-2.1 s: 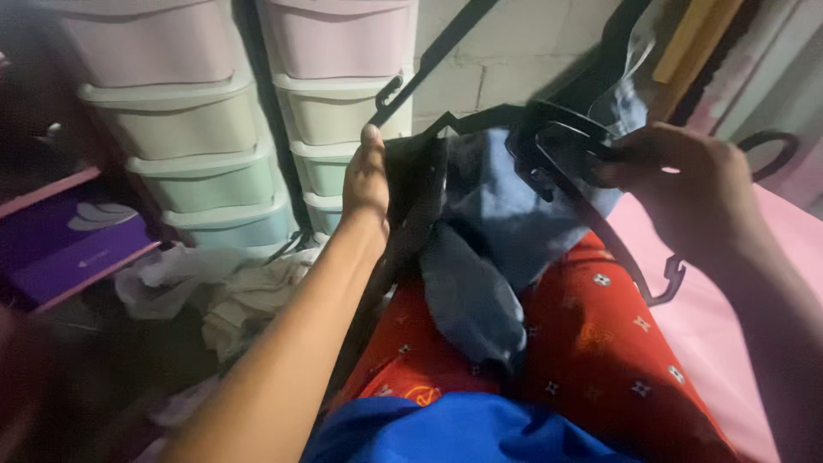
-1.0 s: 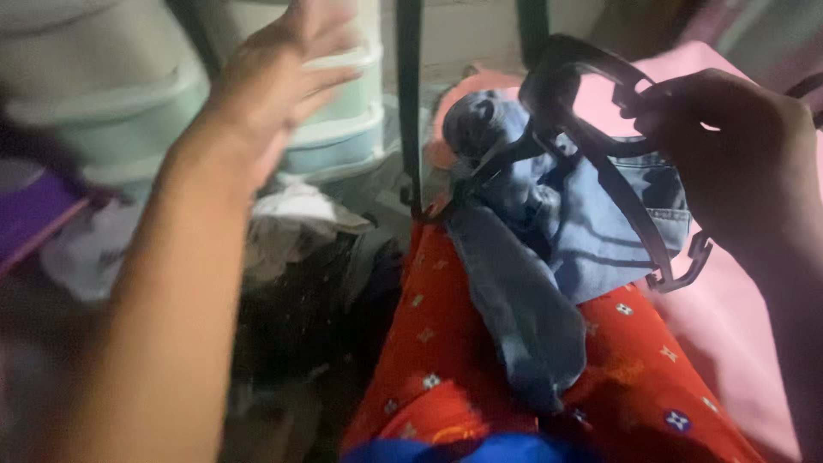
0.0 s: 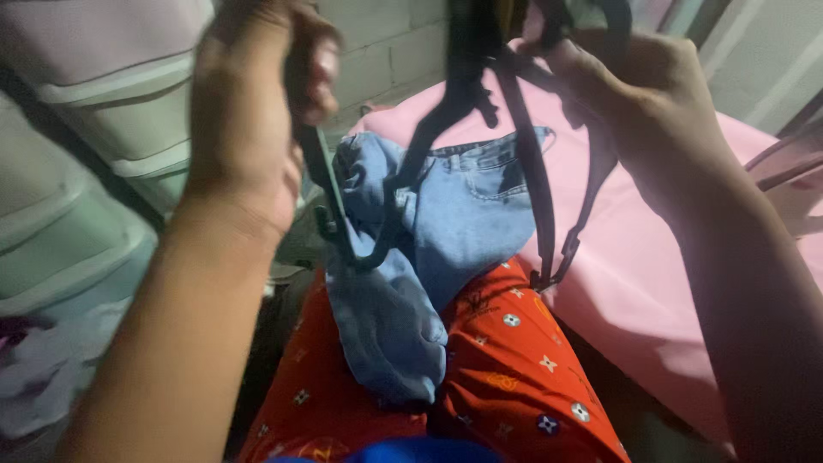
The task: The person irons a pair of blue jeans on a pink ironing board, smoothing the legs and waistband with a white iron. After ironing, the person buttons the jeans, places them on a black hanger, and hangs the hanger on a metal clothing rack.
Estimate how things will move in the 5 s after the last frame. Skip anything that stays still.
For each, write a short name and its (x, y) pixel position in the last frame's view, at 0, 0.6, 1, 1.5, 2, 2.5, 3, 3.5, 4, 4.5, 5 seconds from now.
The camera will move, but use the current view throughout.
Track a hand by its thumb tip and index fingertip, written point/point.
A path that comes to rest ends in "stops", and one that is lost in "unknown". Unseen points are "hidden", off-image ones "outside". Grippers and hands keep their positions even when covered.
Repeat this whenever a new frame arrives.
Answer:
blue jeans: (418, 244) (418, 244) (418, 244) (418, 244) (418, 244) (418, 244) (418, 244) (421, 246) (432, 251) (435, 261) (393, 246)
black plastic hanger: (553, 116) (544, 60) (491, 118) (441, 258) (441, 258) (431, 202) (428, 210) (439, 182) (543, 3) outside (490, 0)
green plastic hanger: (405, 90) (368, 65) (329, 92) (210, 153) (162, 192) (204, 161) (205, 226) hidden hidden hidden hidden
left hand: outside/(321, 22) outside outside/(309, 59) (101, 76)/(167, 103) (79, 156)/(127, 169) (202, 189)/(208, 209) (253, 204)/(246, 197) (338, 188)/(330, 192) (385, 253)/(403, 204) (469, 191)/(406, 198) (310, 167)/(303, 163)
right hand: (558, 56)/(547, 76) outside (481, 11)/(464, 72) (428, 186)/(418, 152) (488, 237)/(498, 227) (475, 207)/(485, 191) (472, 213)/(481, 198) (488, 193)/(498, 183) (576, 44)/(561, 49) outside (519, 18)/(516, 25)

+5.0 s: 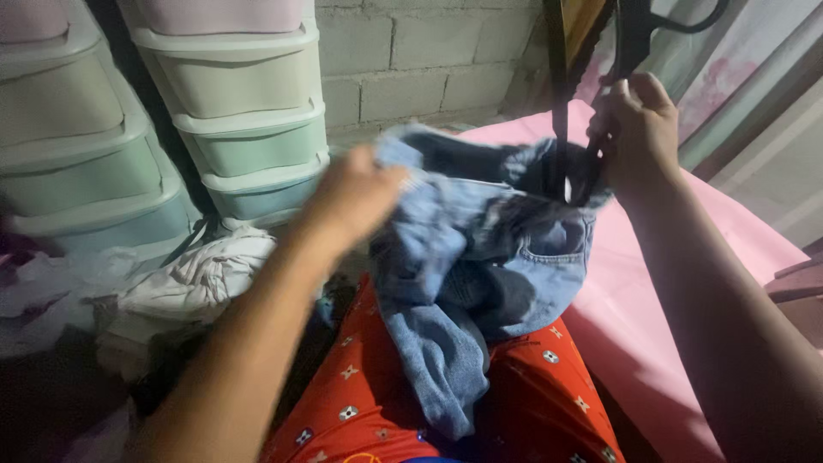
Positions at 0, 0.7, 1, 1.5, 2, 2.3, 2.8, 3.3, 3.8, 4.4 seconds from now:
blue jeans: (469, 264) (430, 265) (434, 272) (445, 260) (430, 266) (425, 270) (430, 282) (441, 291) (454, 286) (466, 291)
black plastic hanger: (604, 58) (631, 130) (674, 94) (726, 87) (566, 123) (534, 96) (497, 134) (475, 133) (523, 127) (511, 198)
left hand: (400, 171)/(387, 166) (300, 149)/(295, 128) (315, 140)/(317, 112) (293, 163)/(298, 131) (289, 168)/(303, 139) (287, 170)/(302, 142) (297, 135)/(306, 141) (351, 154)/(354, 145) (337, 138)/(335, 140) (382, 193)/(356, 108)
right hand: (621, 80)/(615, 86) (654, 179)/(645, 163) (690, 147)/(688, 163) (747, 138)/(741, 129) (624, 153)/(609, 139) (594, 156)/(583, 139) (587, 181)/(565, 160) (556, 167)/(538, 158) (626, 155)/(609, 143) (582, 240)/(578, 236)

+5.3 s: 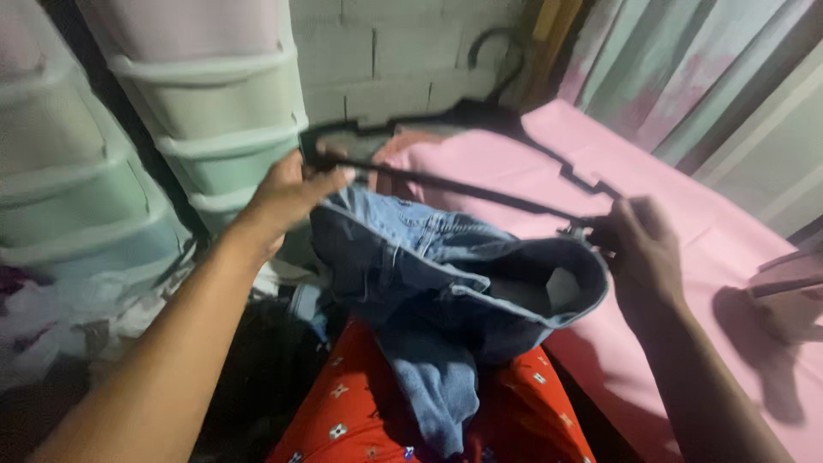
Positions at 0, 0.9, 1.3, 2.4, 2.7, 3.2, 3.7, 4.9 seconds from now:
blue jeans: (437, 296) (728, 8) outside outside outside hidden hidden outside
black plastic hanger: (469, 148) outside outside outside hidden hidden hidden hidden
left hand: (348, 176)/(342, 159) outside outside outside outside unknown
right hand: (621, 202)/(611, 209) outside outside outside unknown

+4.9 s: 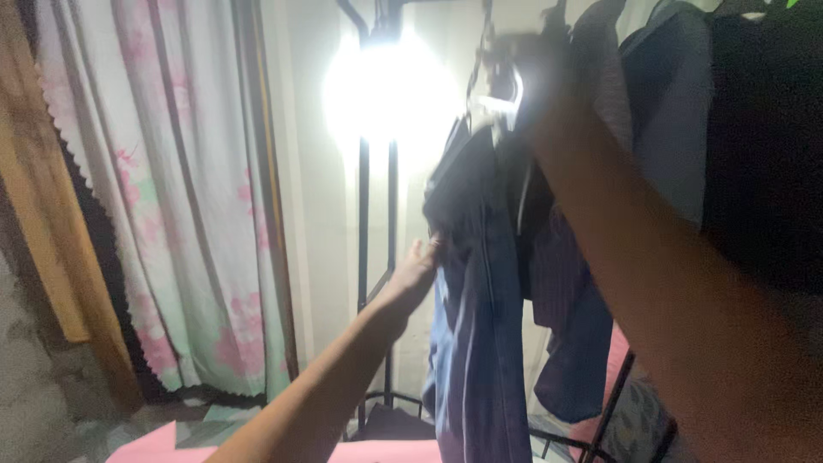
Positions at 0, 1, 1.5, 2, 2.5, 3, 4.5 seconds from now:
blue jeans: (478, 309) (492, 278) (495, 217) (493, 238) stops
black plastic hanger: (502, 90) (505, 56) outside (523, 5) outside stops
left hand: (442, 233)/(415, 242) (483, 254)/(488, 272) (458, 222)/(464, 233) (470, 241)/(475, 247) (559, 197)/(511, 174) (680, 7)/outside outside
right hand: (489, 121)/(482, 129) (509, 61)/(507, 68) outside (501, 24)/(527, 1) (795, 155)/outside (793, 59)/outside outside

